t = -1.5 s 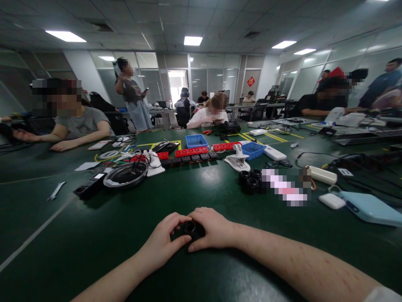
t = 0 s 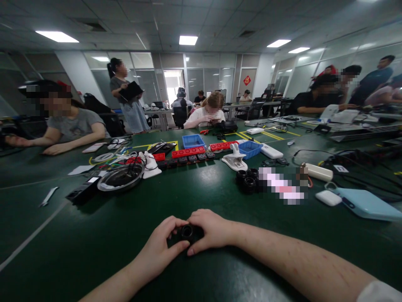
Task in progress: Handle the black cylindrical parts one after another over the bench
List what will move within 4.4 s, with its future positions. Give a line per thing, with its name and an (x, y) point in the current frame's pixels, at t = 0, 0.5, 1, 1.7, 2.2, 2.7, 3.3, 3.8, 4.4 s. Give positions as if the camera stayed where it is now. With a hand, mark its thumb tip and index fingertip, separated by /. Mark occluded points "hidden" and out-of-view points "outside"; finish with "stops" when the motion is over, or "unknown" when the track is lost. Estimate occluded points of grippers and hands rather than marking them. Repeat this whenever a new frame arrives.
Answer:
left hand: (186, 240)/(190, 229) (187, 242)/(190, 220) (188, 240)/(191, 228) (186, 238)/(190, 225) (187, 240)/(190, 228) (186, 241)/(192, 226) (187, 243)/(192, 228) (186, 237)/(186, 226) (190, 251)/(194, 232)
right hand: (188, 258)/(188, 234) (194, 248)/(187, 236) (193, 250)/(193, 234) (194, 247)/(188, 232) (190, 251)/(193, 234) (194, 250)/(187, 235) (196, 250)/(192, 235) (183, 246)/(191, 229) (198, 253)/(194, 242)

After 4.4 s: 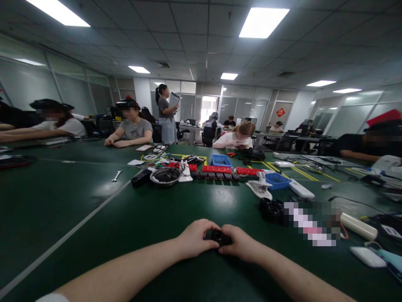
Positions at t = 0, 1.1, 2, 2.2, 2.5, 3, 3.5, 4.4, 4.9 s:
black cylindrical fitting: (217, 237) (222, 245) (220, 247) (220, 247) (223, 250) stops
left hand: (218, 247)/(221, 233) (222, 257)/(224, 238) (219, 260)/(225, 242) (220, 261)/(225, 242) (221, 264)/(225, 244) (222, 257)/(226, 246) (223, 257)/(227, 249) (221, 260)/(227, 246) (222, 263)/(221, 246)
right hand: (222, 252)/(219, 243) (220, 256)/(218, 249) (224, 263)/(219, 252) (223, 262)/(221, 253) (221, 271)/(222, 252) (222, 274)/(220, 252) (223, 272)/(226, 255) (227, 269)/(223, 255) (220, 263)/(227, 254)

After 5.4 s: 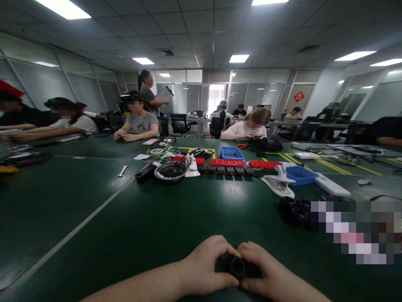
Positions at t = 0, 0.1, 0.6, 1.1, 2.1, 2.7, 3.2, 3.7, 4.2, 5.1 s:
left hand: (235, 288)/(240, 260) (236, 290)/(241, 262) (236, 287)/(242, 262) (236, 281)/(241, 262) (238, 274)/(242, 260) (236, 279)/(244, 262) (234, 280)/(241, 262) (236, 283)/(245, 257) (235, 283)/(236, 257) (243, 286)/(240, 262)
right hand: (241, 285)/(235, 272) (242, 285)/(238, 275) (241, 295)/(237, 270) (234, 291)/(233, 264) (229, 287)/(236, 263) (238, 297)/(239, 269) (236, 295)/(231, 265) (243, 290)/(237, 272) (234, 284)/(240, 269) (235, 279)/(237, 277)

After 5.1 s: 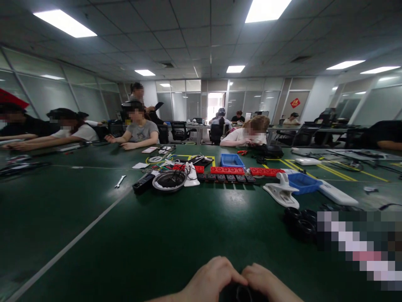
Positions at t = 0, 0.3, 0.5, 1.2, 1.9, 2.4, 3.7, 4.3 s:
black cylindrical fitting: (240, 294) (238, 291) (236, 285) (229, 281) (230, 281) (236, 297) hidden hidden
black ring nut: hidden hidden hidden (259, 263) (256, 256) (253, 256) (253, 256) hidden
left hand: outside/(245, 286) outside/(240, 282) outside/(238, 272) outside/(227, 277) outside/(232, 279) outside/(230, 289) outside/(236, 291) (235, 300)/(236, 294)

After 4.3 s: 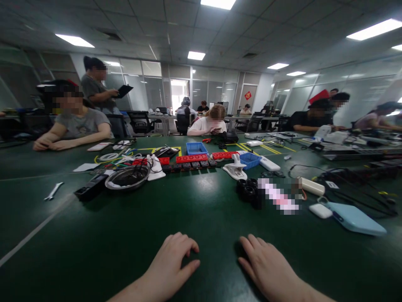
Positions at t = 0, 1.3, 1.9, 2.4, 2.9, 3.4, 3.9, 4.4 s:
black cylindrical fitting: hidden hidden (243, 187) (199, 233) (200, 240) (199, 245) (198, 245) (194, 239)
left hand: (197, 261)/(198, 256) (198, 260)/(199, 255) (196, 259)/(198, 255) (189, 238)/(186, 220) (205, 262)/(196, 227) (203, 263)/(202, 231) (204, 261)/(195, 241) (196, 258)/(195, 231)
right hand: (241, 253)/(238, 242) (258, 199)/(261, 190) (240, 184)/(239, 180) (207, 237)/(191, 216) (203, 263)/(199, 240) (211, 261)/(197, 244) (201, 257)/(205, 246) (203, 265)/(190, 227)

